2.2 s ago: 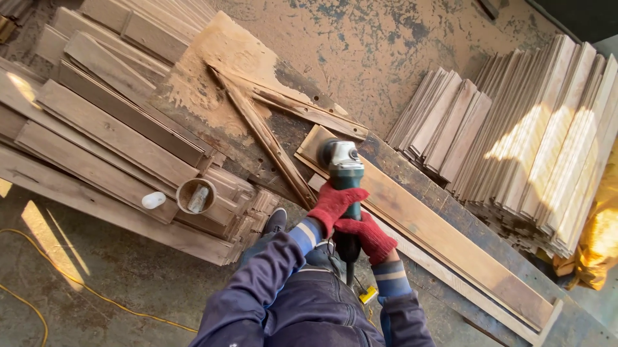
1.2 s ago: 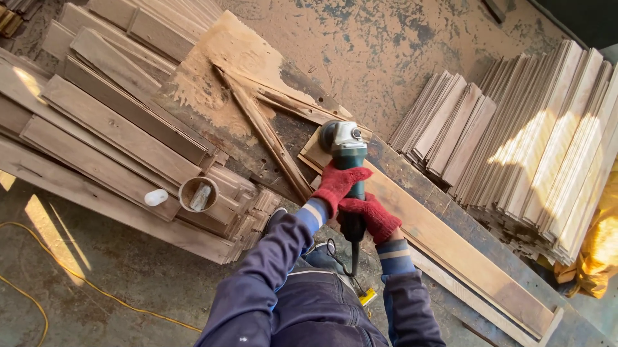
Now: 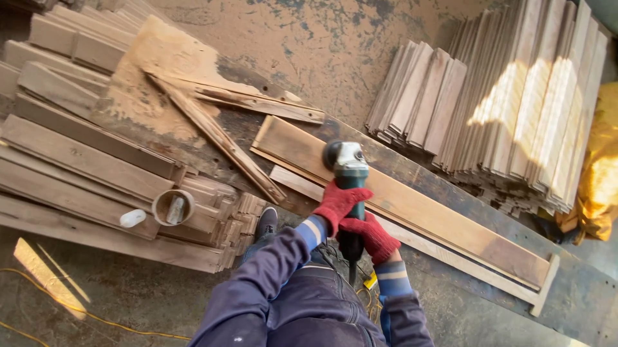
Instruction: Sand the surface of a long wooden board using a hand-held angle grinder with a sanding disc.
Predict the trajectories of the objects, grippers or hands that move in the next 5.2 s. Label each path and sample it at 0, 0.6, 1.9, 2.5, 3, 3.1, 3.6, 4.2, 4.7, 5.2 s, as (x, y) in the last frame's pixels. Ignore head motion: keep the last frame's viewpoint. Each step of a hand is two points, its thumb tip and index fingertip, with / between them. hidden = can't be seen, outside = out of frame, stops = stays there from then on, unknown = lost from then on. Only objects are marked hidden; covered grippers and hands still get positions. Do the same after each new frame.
teal angle grinder with sanding disc: (351, 181) (429, 232) (428, 236) (419, 233) (338, 184) (315, 173) (281, 168) (423, 233) (436, 236) (352, 173)
left hand: (368, 192)/(354, 181) (444, 253)/(429, 237) (438, 253)/(425, 234) (435, 255)/(416, 234) (360, 199)/(346, 187) (336, 186)/(323, 176) (307, 174)/(294, 169) (436, 254)/(418, 235) (450, 256)/(431, 237) (369, 186)/(357, 175)
right hand: (335, 226)/(339, 220) (411, 264)/(403, 261) (405, 264)/(406, 264) (392, 262)/(393, 261) (316, 228)/(322, 224) (297, 220)/(305, 215) (267, 216)/(277, 209) (397, 264)/(395, 263) (412, 261)/(411, 261) (330, 213)/(335, 209)

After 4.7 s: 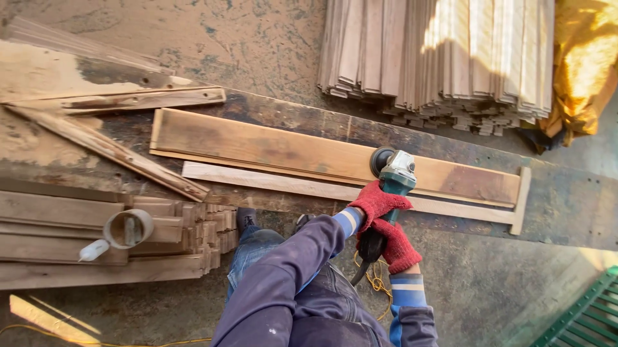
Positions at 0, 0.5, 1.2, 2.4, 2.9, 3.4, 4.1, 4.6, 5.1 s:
teal angle grinder with sanding disc: (393, 189) (283, 151) (200, 147) (275, 154) (404, 197) (341, 176) (373, 192) (283, 169) (354, 177)
left hand: (408, 206)/(391, 191) (306, 159)/(295, 150) (231, 145)/(223, 143) (299, 156)/(288, 148) (418, 216)/(403, 198) (366, 190)/(350, 176) (387, 211)/(377, 197) (309, 174)/(294, 165) (377, 191)/(359, 177)
right hand: (373, 221)/(376, 220) (264, 199)/(275, 193) (195, 198)/(209, 191) (266, 204)/(275, 198) (381, 230)/(381, 227) (326, 223)/(331, 217) (359, 230)/(350, 231) (274, 223)/(286, 213) (331, 216)/(336, 217)

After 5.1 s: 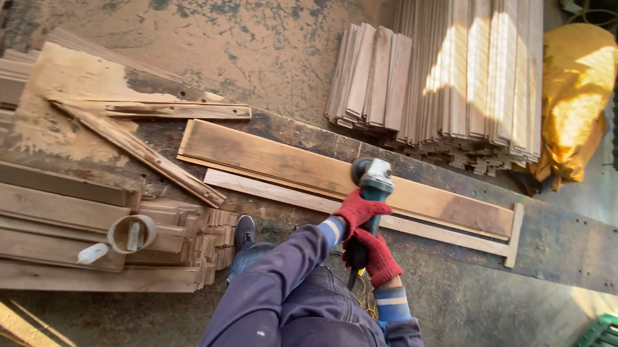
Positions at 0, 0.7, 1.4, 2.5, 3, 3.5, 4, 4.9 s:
teal angle grinder with sanding disc: (374, 197) (304, 168) (239, 156) (229, 154) (235, 156) (372, 196) (326, 181) (345, 206)
left hand: (394, 211)/(375, 198) (326, 178)/(313, 168) (266, 158)/(258, 153) (256, 156)/(244, 151) (262, 160)/(250, 155) (377, 211)/(366, 203) (344, 204)/(331, 186) (353, 232)/(344, 218)
right hand: (352, 230)/(354, 233) (285, 214)/(295, 213) (227, 204)/(241, 204) (224, 204)/(237, 200) (230, 206)/(242, 202) (337, 226)/(340, 224) (297, 228)/(305, 222) (327, 249)/(322, 247)

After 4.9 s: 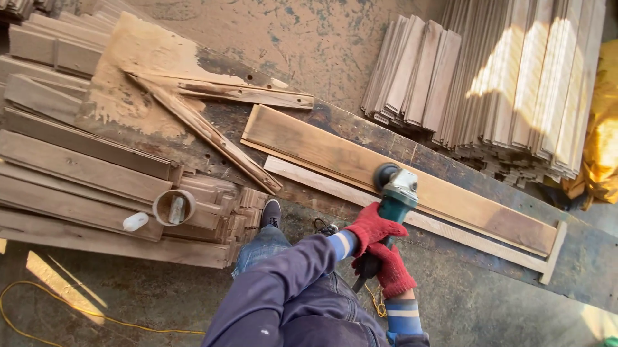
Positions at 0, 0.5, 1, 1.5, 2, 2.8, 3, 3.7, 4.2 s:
teal angle grinder with sanding disc: (393, 206) (352, 200) (435, 213) (474, 232) (422, 204) (528, 248) (511, 237) (522, 242) (472, 220)
left hand: (403, 234)/(389, 218) (369, 216)/(353, 201) (441, 214)/(428, 212) (471, 252)/(452, 230) (431, 217)/(411, 202) (527, 269)/(505, 247) (503, 243)/(488, 235) (514, 241)/(498, 238) (491, 236)/(463, 218)
right hand: (371, 247)/(364, 244) (339, 251)/(343, 241) (418, 253)/(419, 251) (457, 268)/(453, 263) (422, 251)/(421, 246) (510, 278)/(508, 272) (503, 275)/(499, 268) (515, 277)/(507, 272) (473, 265)/(468, 259)

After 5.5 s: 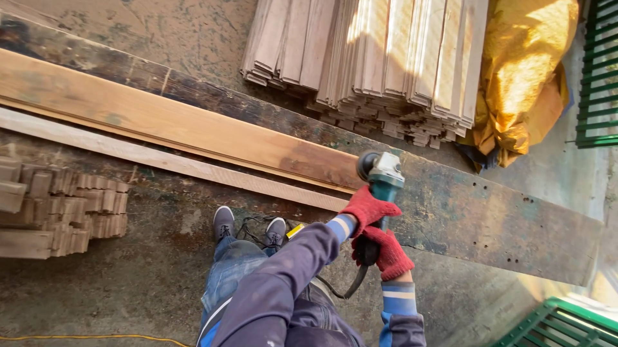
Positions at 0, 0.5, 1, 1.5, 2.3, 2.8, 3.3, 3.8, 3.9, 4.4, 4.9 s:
teal angle grinder with sanding disc: (383, 191) (352, 181) (299, 165) (322, 172) (386, 205) (297, 183) (366, 205) (310, 185) (310, 188) (299, 185) (371, 207)
left hand: (403, 215)/(383, 197) (367, 205)/(351, 186) (325, 183)/(307, 169) (343, 197)/(327, 178) (397, 231)/(379, 210) (323, 202)/(304, 187) (378, 232)/(362, 210) (335, 205)/(315, 189) (337, 205)/(318, 190) (325, 203)/(307, 188) (383, 232)/(367, 210)
right hand: (363, 229)/(369, 231) (323, 229)/(330, 224) (281, 217)/(289, 211) (296, 224)/(303, 217) (352, 239)/(355, 236) (283, 240)/(291, 230) (334, 249)/(338, 244) (296, 240)/(302, 232) (295, 242)/(302, 235) (286, 241)/(293, 232) (336, 244)/(340, 239)

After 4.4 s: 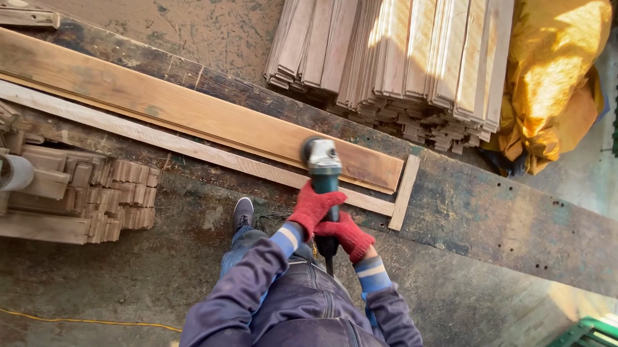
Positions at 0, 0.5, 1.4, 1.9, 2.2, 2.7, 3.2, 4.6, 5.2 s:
teal angle grinder with sanding disc: (324, 179) (394, 202) (376, 193) (320, 169) (402, 200) (355, 185) (372, 190) (351, 166) (420, 186)
left hand: (349, 197)/(331, 184) (407, 227)/(390, 206) (394, 218)/(374, 199) (344, 187)/(325, 174) (409, 222)/(392, 202) (376, 207)/(356, 190) (389, 212)/(370, 194) (378, 184)/(358, 171) (436, 207)/(416, 192)
right hand: (312, 232)/(318, 224) (360, 237)/(364, 233) (349, 238)/(353, 233) (305, 223)/(310, 211) (373, 237)/(375, 234) (339, 231)/(347, 224) (352, 233)/(353, 226) (350, 210)/(348, 210) (411, 228)/(400, 235)

